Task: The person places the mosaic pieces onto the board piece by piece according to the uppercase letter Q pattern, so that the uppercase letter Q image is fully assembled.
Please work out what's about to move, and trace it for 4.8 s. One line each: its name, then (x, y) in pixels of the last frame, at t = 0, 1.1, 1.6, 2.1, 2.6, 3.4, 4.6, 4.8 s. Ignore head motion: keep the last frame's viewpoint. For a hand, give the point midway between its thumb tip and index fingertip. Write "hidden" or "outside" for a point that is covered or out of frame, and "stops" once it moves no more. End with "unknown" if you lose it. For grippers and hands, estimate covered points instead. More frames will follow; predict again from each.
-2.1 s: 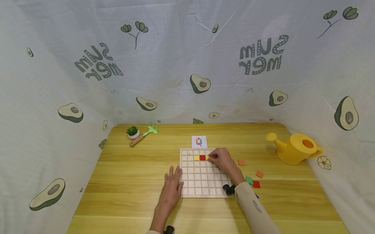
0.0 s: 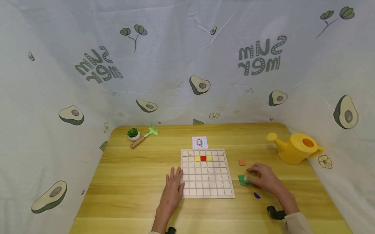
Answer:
green square mosaic piece: (250, 180) (250, 180) (250, 180) (249, 178) (240, 171) (227, 167) (214, 165) (212, 165)
right hand: (253, 178) (256, 184) (257, 185) (256, 181) (246, 173) (234, 168) (220, 166) (219, 166)

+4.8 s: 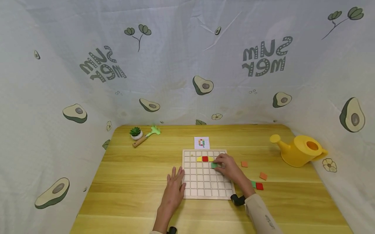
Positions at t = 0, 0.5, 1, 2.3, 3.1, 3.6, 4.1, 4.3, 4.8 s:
right hand: (221, 167) (219, 166) (218, 167) (221, 166) (251, 177) (259, 185) (259, 187) stops

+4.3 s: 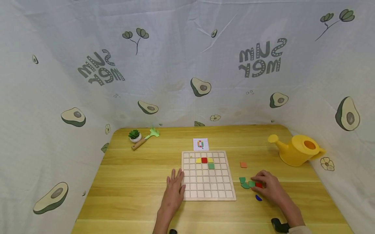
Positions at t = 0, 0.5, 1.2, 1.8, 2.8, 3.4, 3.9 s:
green square mosaic piece: (252, 184) (251, 185) (251, 184) (251, 184) (223, 174) (214, 173) (212, 172)
right hand: (259, 186) (259, 188) (260, 187) (258, 183) (229, 173) (219, 171) (218, 171)

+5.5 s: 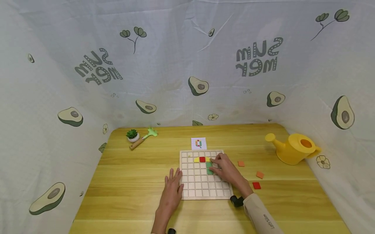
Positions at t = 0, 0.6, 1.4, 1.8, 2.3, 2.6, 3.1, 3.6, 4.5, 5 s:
green quarter-circle mosaic piece: (240, 178) (240, 178) (240, 178) (240, 178) (240, 178) (240, 178) (240, 179) (239, 180) (227, 176) (214, 177)
right hand: (217, 165) (220, 166) (250, 182) (250, 188) (249, 186) (246, 180) (246, 182) (246, 180) (234, 174) (220, 176)

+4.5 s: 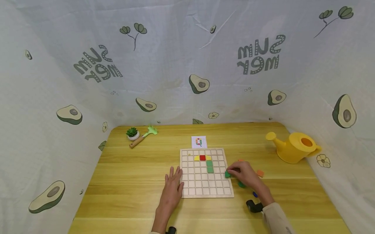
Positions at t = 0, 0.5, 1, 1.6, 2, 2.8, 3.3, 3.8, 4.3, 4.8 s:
green quarter-circle mosaic piece: (228, 174) (214, 176) (212, 176) stops
right hand: (234, 172) (221, 174) (218, 175) (217, 175) (217, 175) (217, 175) (220, 178) (221, 178) (220, 178) (232, 174)

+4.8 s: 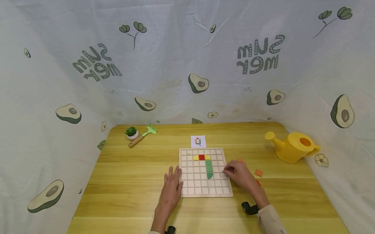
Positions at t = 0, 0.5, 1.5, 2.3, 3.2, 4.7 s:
red square mosaic piece: (258, 183) (257, 183) (256, 183) (255, 182) (255, 184) (242, 178)
right hand: (231, 174) (244, 176) (263, 184) (263, 186) (265, 184) (250, 177)

